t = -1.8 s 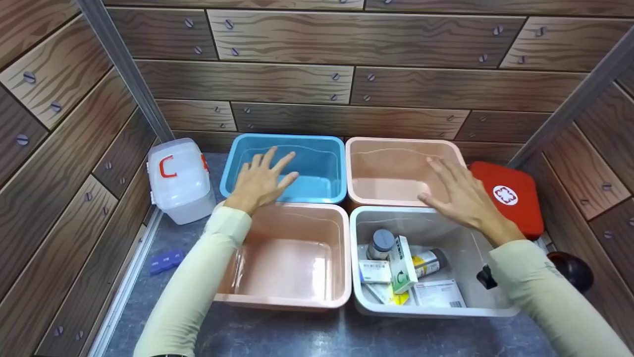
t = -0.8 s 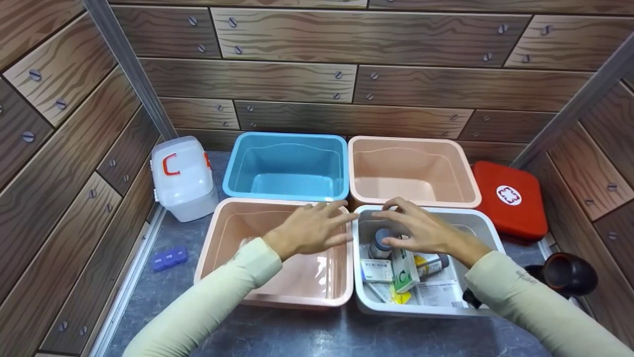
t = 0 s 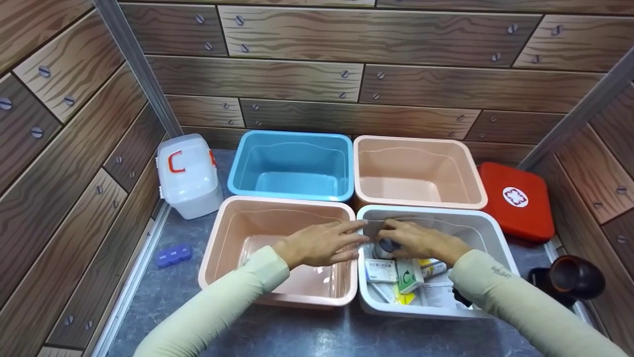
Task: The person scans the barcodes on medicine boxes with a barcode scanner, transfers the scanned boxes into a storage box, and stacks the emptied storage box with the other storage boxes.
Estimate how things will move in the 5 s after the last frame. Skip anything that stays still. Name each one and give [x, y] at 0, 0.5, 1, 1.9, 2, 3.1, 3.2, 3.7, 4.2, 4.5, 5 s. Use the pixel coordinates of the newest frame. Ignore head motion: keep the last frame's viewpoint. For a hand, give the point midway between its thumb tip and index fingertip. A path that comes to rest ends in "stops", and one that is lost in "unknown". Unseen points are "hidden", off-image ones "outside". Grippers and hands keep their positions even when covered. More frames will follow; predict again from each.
dark bottle with white and orange label: [385, 247] [401, 233] [438, 210] [485, 205] [489, 205] [530, 232] [528, 240] [521, 262] [526, 273] stops
right hand: [390, 252] [411, 236] [446, 221] [487, 211] [490, 211] [531, 233] [532, 239] [525, 265] [538, 273] stops

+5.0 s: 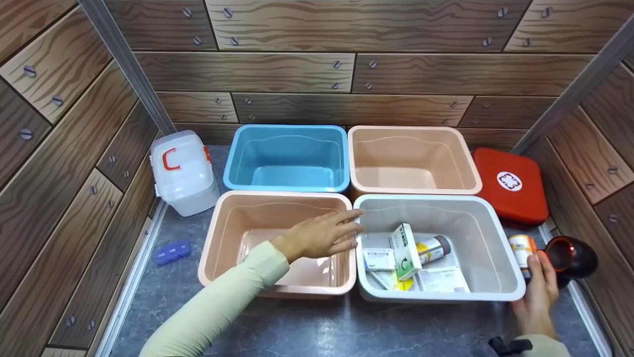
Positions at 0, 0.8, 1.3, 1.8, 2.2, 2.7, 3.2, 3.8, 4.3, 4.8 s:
dark bottle with white and orange label: [524, 255] [530, 252] [529, 253] [535, 234] [529, 182] [454, 146] [404, 154] [388, 171] [401, 173] [401, 173]
right hand: [537, 254] [542, 250] [544, 251] [547, 232] [539, 178] [465, 141] [411, 154] [399, 170] [420, 154] [417, 188]

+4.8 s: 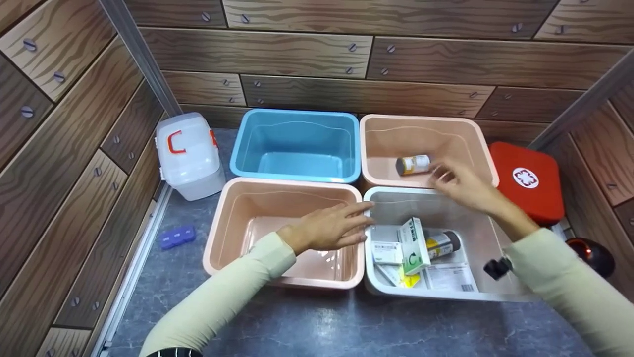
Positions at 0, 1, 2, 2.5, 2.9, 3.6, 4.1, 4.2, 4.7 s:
green and white medicine box: [414, 246] [413, 242] [430, 209] [448, 195] [471, 199] [524, 204] [540, 221] [539, 226] [534, 237]
right hand: [432, 182] [414, 241] [444, 206] [470, 198] [486, 202] [534, 209] [552, 227] [548, 232] [542, 247]

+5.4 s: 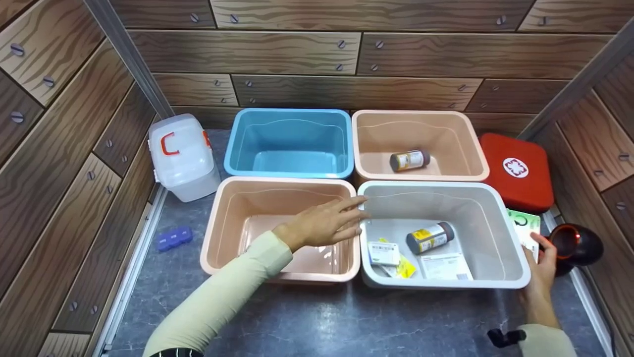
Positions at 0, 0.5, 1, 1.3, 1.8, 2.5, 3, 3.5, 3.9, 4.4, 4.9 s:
green and white medicine box: [525, 232] [560, 193] [509, 125] [441, 105] [353, 106] [311, 135] [287, 165] stops
small white and blue medicine box: [383, 253] [383, 253] [383, 253] [383, 253] [383, 253] [383, 253] [383, 253] [383, 253] [383, 253] [384, 246] [400, 216]
right hand: [530, 244] [566, 202] [517, 134] [452, 113] [367, 114] [328, 141] [362, 155] [387, 199] [385, 231] [385, 242] [403, 221]

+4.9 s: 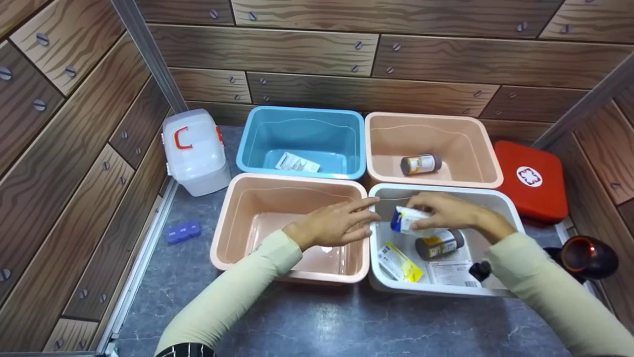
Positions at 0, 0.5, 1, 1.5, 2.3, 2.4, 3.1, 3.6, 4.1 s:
small white and blue medicine box: [411, 220] [449, 191] [500, 194] [537, 205] [552, 231] [548, 237] [545, 250] [560, 228] [539, 157]
right hand: [413, 226] [451, 199] [503, 199] [540, 204] [561, 225] [556, 232] [546, 249] [569, 228] [543, 154]

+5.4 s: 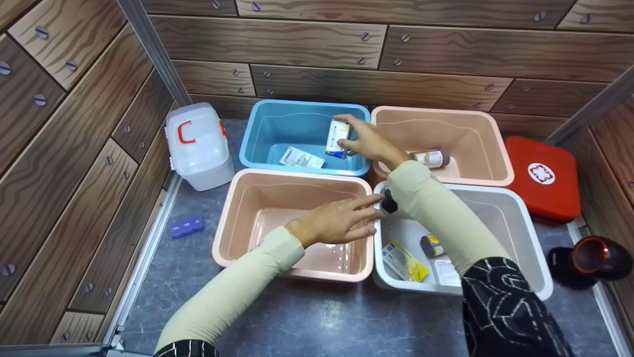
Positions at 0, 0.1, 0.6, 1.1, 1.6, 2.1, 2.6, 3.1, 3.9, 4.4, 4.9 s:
dark bottle with white and yellow label: [433, 246] [433, 246] [433, 246] [433, 246] [448, 241] [445, 228] [464, 187] [477, 184] [547, 187] [584, 209] [586, 232]
right hand: [344, 137] [341, 136] [387, 160] [432, 230] [451, 244] [447, 231] [456, 192] [471, 184] [553, 188] [599, 213] [601, 230]

